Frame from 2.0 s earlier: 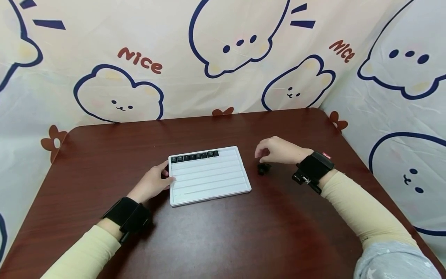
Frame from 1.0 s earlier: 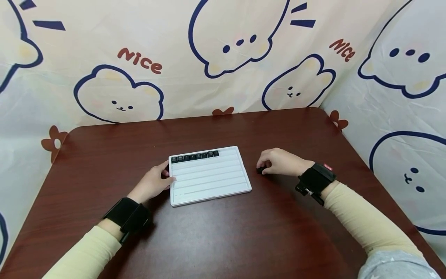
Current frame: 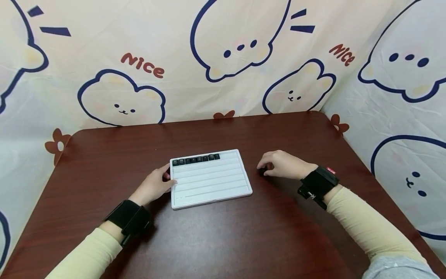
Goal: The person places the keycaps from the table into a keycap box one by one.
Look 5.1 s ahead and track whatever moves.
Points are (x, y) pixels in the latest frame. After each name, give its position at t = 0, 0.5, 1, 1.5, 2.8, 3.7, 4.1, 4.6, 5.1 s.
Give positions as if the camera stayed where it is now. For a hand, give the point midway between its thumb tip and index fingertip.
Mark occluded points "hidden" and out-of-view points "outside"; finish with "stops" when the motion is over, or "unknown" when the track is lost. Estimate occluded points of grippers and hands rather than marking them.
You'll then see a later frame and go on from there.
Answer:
black keycap: (262, 170) (261, 163) (253, 154) (244, 149) (229, 151) (225, 153) stops
right hand: (269, 172) (268, 164) (259, 155) (250, 151) (236, 152) (231, 155) stops

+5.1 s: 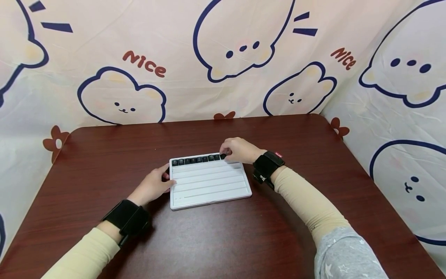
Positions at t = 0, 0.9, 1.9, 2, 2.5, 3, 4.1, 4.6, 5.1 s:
right hand: (230, 158) (230, 158) (244, 157) (248, 156) (263, 161) (271, 168) (275, 171) stops

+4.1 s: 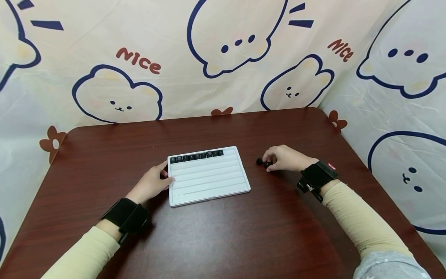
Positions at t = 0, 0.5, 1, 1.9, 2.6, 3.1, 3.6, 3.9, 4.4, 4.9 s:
black keycap: (267, 164) (269, 166) (270, 166) (267, 163) (257, 155) (247, 150) (240, 147) (236, 147) (231, 147) (228, 148)
right hand: (273, 167) (273, 168) (275, 168) (273, 166) (261, 158) (249, 153) (245, 151) (241, 150) (237, 151) (233, 151)

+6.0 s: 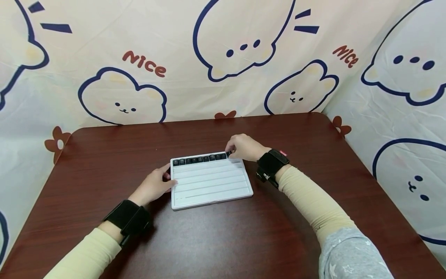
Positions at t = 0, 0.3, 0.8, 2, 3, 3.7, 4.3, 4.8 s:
right hand: (235, 156) (235, 156) (235, 157) (236, 157) (251, 160) (272, 168) (268, 167) (265, 164)

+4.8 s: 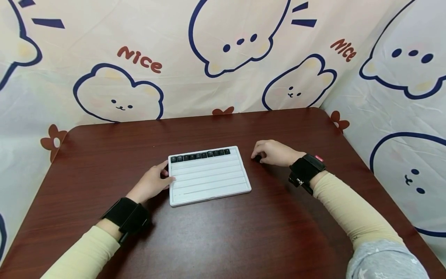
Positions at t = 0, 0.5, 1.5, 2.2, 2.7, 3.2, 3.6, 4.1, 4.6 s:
black keycap: (258, 158) (258, 158) (257, 155) (253, 150) (245, 147) (235, 148) (233, 149) stops
right hand: (263, 160) (262, 162) (262, 157) (257, 153) (249, 150) (241, 150) stops

